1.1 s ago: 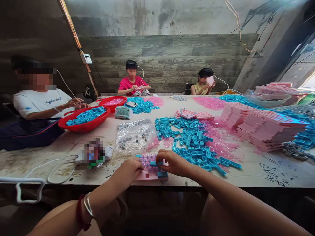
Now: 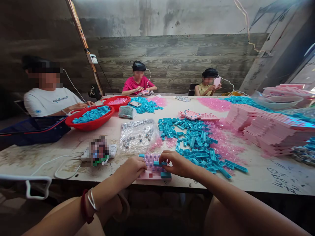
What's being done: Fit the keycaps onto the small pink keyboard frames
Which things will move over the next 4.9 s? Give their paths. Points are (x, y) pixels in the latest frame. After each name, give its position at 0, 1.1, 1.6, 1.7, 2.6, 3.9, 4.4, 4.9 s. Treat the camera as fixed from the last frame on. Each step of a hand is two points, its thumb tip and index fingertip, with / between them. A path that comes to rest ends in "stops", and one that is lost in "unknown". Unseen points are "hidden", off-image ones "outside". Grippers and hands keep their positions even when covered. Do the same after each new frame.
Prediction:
long blue keycap: (159, 164) (160, 164) (160, 164) (160, 163) (160, 164) (149, 167) stops
left hand: (143, 167)/(147, 174) (98, 135)/(103, 132) (97, 144)/(103, 141) (98, 144)/(102, 141) (100, 145)/(98, 136) (145, 169)/(146, 171) (144, 169)/(144, 174) (137, 143)/(141, 143)
right hand: (166, 166)/(161, 166) (166, 166)/(161, 166) (165, 165)/(160, 165) (165, 166)/(161, 165) (165, 165)/(161, 166) (151, 170)/(149, 171) (151, 171)/(151, 175) (189, 143)/(182, 139)

